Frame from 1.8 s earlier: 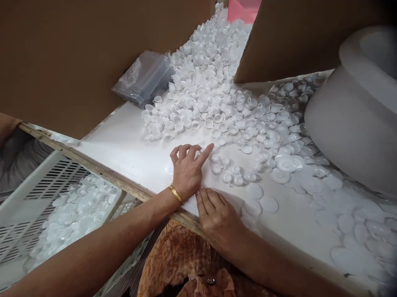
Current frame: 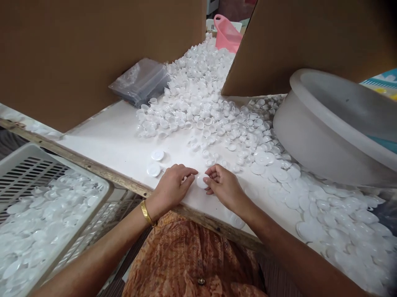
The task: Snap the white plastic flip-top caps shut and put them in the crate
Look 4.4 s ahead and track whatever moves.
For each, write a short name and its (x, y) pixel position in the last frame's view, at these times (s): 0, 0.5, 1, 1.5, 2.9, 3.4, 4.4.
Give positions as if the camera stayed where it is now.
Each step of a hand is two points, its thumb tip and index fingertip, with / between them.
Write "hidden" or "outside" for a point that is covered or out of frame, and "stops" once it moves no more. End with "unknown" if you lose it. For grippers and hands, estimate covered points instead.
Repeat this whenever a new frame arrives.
white round plastic cap: (202, 180) (199, 180) (200, 176) hidden (163, 176) stops
white round plastic cap: hidden hidden hidden hidden (232, 175) (204, 176) (203, 176)
left hand: (195, 176)/(200, 174) (198, 177)/(195, 180) (198, 159)/(198, 154) (203, 155)/(207, 138) (206, 166)/(206, 160) (197, 175)/(202, 173) (200, 174)/(200, 173)
right hand: (205, 179)/(206, 177) (198, 177)/(201, 175) (204, 177)/(204, 174) (199, 186)/(193, 185) (235, 174)/(236, 172) (208, 176)/(206, 171) (204, 176)/(205, 173)

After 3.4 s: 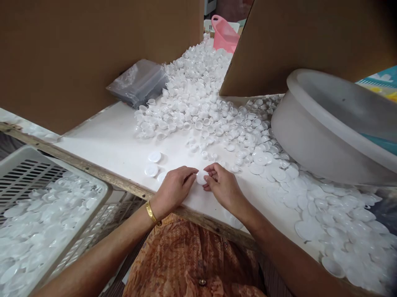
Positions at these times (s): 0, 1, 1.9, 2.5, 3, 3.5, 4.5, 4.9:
white round plastic cap: (202, 177) (201, 177) hidden hidden (167, 173) stops
white round plastic cap: hidden hidden hidden (240, 197) (235, 175) (212, 179) (210, 178) (213, 179)
left hand: (195, 175)/(200, 173) (199, 174)/(198, 174) (210, 157)/(219, 143) (176, 149)/(176, 142) (223, 178)/(226, 171) (207, 179)/(211, 177) (211, 177)/(211, 176) (211, 178)/(212, 178)
right hand: (206, 176)/(204, 172) (202, 176)/(203, 173) (201, 185)/(202, 175) (241, 204)/(242, 195) (233, 182)/(238, 171) (214, 188)/(214, 175) stops

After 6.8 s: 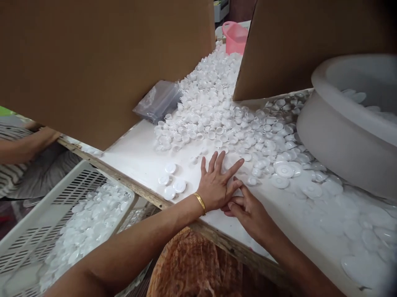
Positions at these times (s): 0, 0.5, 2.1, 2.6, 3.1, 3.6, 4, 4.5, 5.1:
white round plastic cap: hidden hidden (224, 186) (222, 188) (221, 196) (221, 195) hidden hidden hidden
left hand: (238, 182)/(239, 161) (191, 166)/(189, 152) (220, 182)/(220, 186) (218, 184)/(222, 186) (217, 194)/(222, 190) (216, 193)/(218, 191) (225, 166)/(228, 153) (234, 169)/(240, 152) (224, 171)/(223, 153)
right hand: (225, 202)/(230, 180) (223, 203)/(217, 191) (226, 185)/(229, 181) (224, 186)/(226, 186) unknown

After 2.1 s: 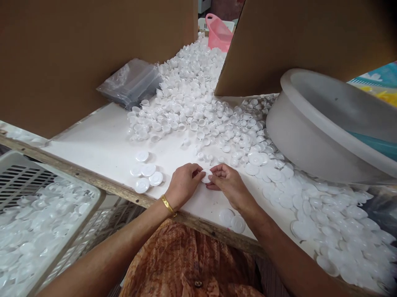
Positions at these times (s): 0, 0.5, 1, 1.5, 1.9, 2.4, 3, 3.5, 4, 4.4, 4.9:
white round plastic cap: (207, 177) (204, 178) (204, 186) (203, 185) hidden hidden hidden hidden (152, 187) stops
white round plastic cap: hidden hidden hidden hidden hidden hidden hidden hidden (239, 221) (229, 183) (207, 182)
left hand: (203, 172)/(202, 177) (201, 175)/(205, 177) (200, 185)/(204, 180) (198, 184)/(201, 182) (208, 156)/(210, 144) (216, 160)/(222, 144) (207, 161)/(207, 144) (184, 150)/(188, 143) (202, 168)/(207, 153) (206, 173)/(211, 163) (203, 176)/(206, 178)

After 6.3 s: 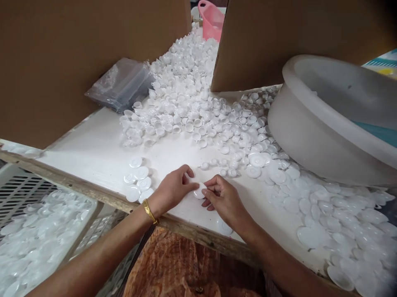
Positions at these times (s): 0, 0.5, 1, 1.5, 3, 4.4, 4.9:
white round plastic cap: (200, 191) (191, 193) (181, 196) (172, 199) (155, 188) stops
white round plastic cap: hidden hidden hidden hidden (212, 179) (207, 185) hidden
left hand: (198, 178)/(193, 174) (202, 172)/(211, 153) (205, 172)/(215, 154) (191, 160)/(193, 150) (206, 181)/(208, 179) (208, 172)/(209, 164) (215, 161)/(222, 143)
right hand: (202, 190)/(205, 188) (193, 208)/(195, 200) (194, 212)/(193, 200) (175, 198)/(175, 198) (216, 179)/(216, 174) (210, 183)/(210, 181) (210, 192)/(205, 181)

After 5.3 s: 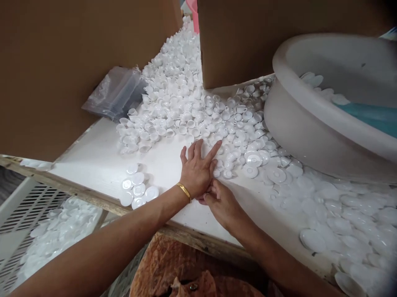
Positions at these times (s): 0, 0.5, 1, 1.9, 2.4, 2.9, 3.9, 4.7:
white round plastic cap: (226, 230) (227, 229) (228, 193) (206, 192) (200, 209) hidden hidden (159, 194)
left hand: (214, 162)/(219, 143) (190, 170)/(188, 149) (212, 182)/(216, 175) (202, 189)/(199, 195) (209, 168)/(213, 151) (210, 176)/(227, 160) (190, 169)/(192, 155) (212, 200)/(216, 185)

